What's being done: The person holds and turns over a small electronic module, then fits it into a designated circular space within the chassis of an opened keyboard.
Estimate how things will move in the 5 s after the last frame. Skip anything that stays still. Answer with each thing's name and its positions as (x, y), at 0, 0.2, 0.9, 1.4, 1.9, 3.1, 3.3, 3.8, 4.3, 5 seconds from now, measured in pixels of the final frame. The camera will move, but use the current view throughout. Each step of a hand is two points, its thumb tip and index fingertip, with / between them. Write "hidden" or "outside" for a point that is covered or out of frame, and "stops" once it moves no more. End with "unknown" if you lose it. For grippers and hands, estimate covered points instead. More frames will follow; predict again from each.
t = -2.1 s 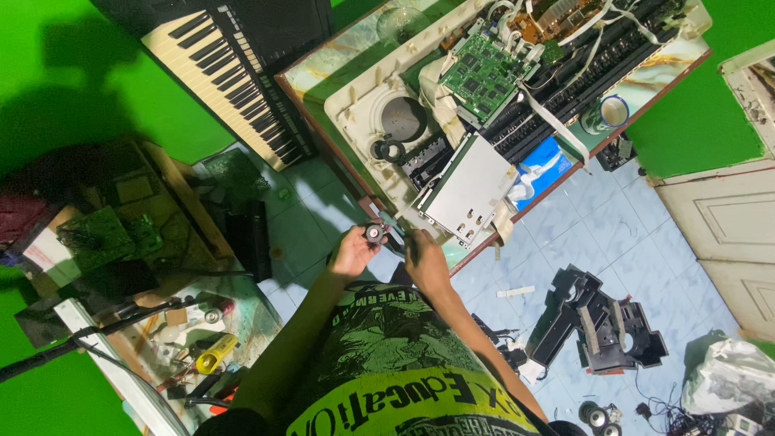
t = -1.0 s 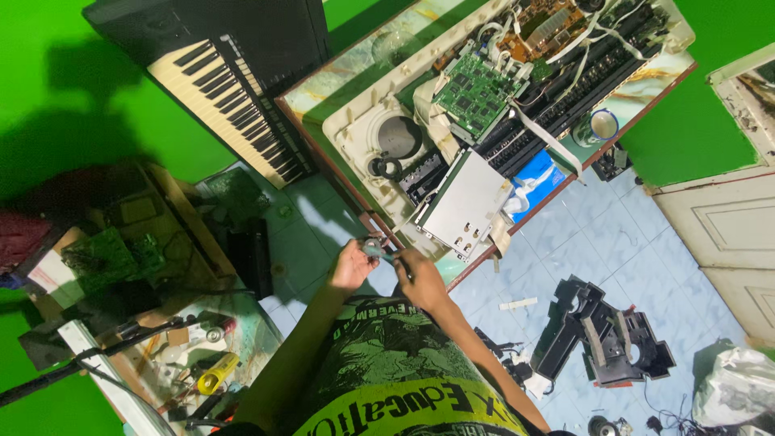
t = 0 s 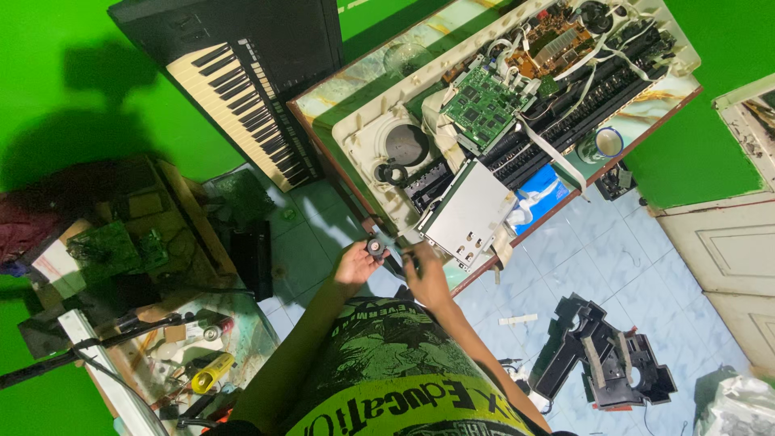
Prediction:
small teal brush with dark handle: (407, 249) (408, 250) (397, 250) (411, 249) (407, 250) (388, 256) (385, 256) (380, 263) (379, 263) (391, 253)
right hand: (407, 259)/(405, 252) (409, 258)/(408, 251) (406, 257)/(407, 254) (413, 257)/(415, 248) (409, 257)/(409, 250) (402, 266)/(398, 263) (400, 270)/(396, 267) (395, 275)/(390, 268) (397, 273)/(391, 267) (407, 266)/(404, 263)

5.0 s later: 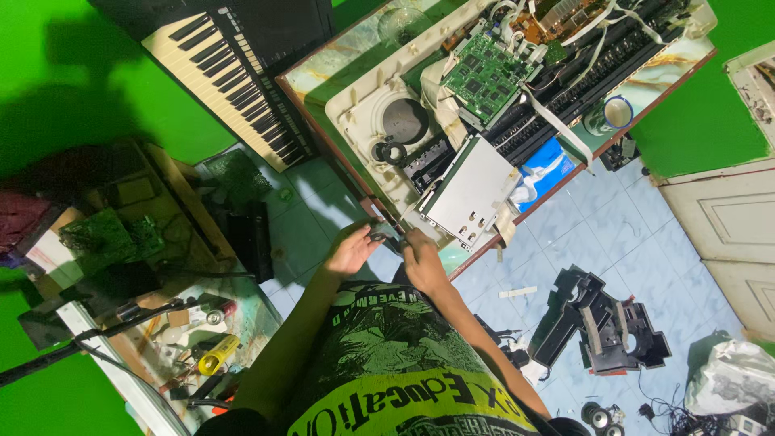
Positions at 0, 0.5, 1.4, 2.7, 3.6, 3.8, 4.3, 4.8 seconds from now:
left hand: (367, 228)/(380, 220) (373, 239)/(369, 236) (377, 248)/(381, 225) (372, 244)/(375, 226) (368, 242)/(367, 223) (368, 242)/(368, 222) (370, 244)/(369, 223) (377, 247)/(373, 222)

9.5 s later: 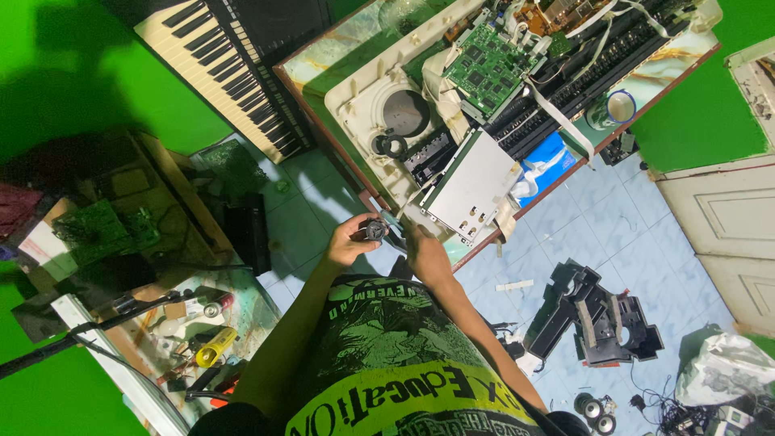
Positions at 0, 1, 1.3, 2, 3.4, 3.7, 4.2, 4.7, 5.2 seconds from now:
left hand: (377, 247)/(376, 217) (378, 247)/(377, 219) (377, 247)/(376, 219) (378, 247)/(378, 219) (367, 232)/(380, 222) (367, 235)/(379, 222) (362, 232)/(365, 216) (370, 234)/(372, 224) (376, 237)/(372, 229)
right hand: (409, 240)/(407, 228) (401, 255)/(393, 248) (410, 242)/(409, 227) (410, 244)/(405, 232) (402, 249)/(396, 245) (400, 245)/(397, 238) (400, 250)/(396, 243) (411, 244)/(406, 235) (403, 248)/(398, 238)

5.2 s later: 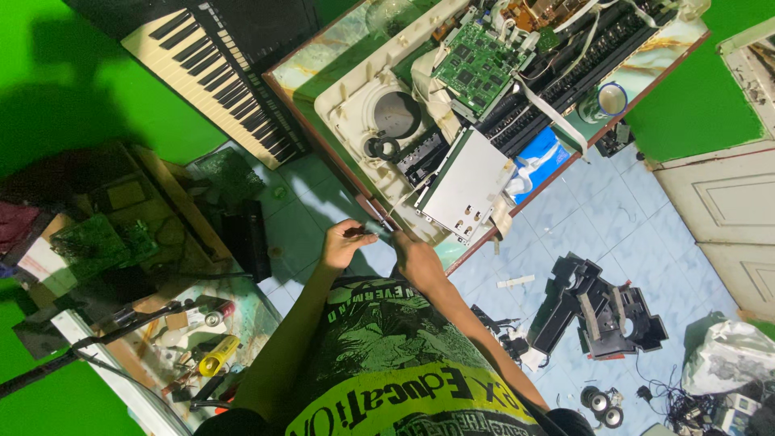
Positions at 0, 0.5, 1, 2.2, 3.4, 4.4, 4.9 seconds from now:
small round speaker module: (358, 231) (356, 231) (361, 226) (369, 230) (365, 233) (365, 233) (373, 235)
left hand: (373, 238)/(369, 231) (371, 237)/(367, 229) (362, 234)/(360, 225) (360, 234)/(370, 218) (356, 227)/(372, 218) (357, 228)/(375, 222) (363, 231)/(381, 227)

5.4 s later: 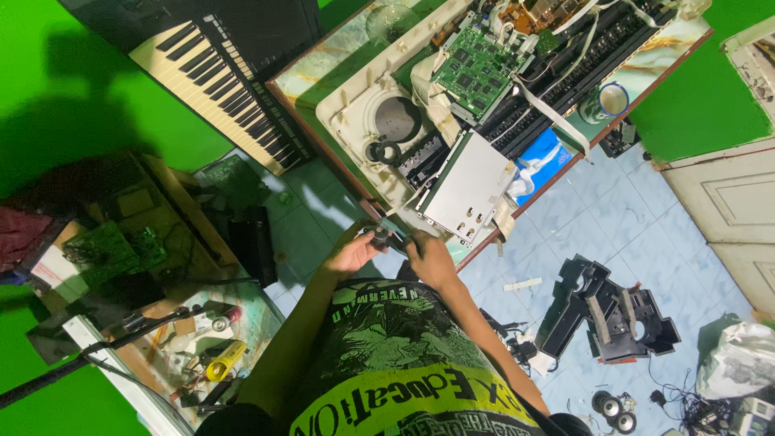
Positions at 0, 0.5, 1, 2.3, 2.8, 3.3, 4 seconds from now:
small teal brush with dark handle: (404, 231) (386, 235) (398, 226) (388, 226) (385, 234) (383, 235) (395, 224)
left hand: (370, 233)/(383, 224) (369, 232)/(378, 222) (368, 230)/(374, 223) (364, 229)/(374, 222) (357, 217)/(381, 226) (360, 220)/(377, 229) (362, 224)/(370, 220)
right hand: (410, 244)/(409, 238) (400, 248)/(399, 240) (408, 239)/(405, 232) (397, 246)/(396, 238) (404, 251)/(397, 242) (399, 252)/(391, 238) (405, 241)/(404, 230)

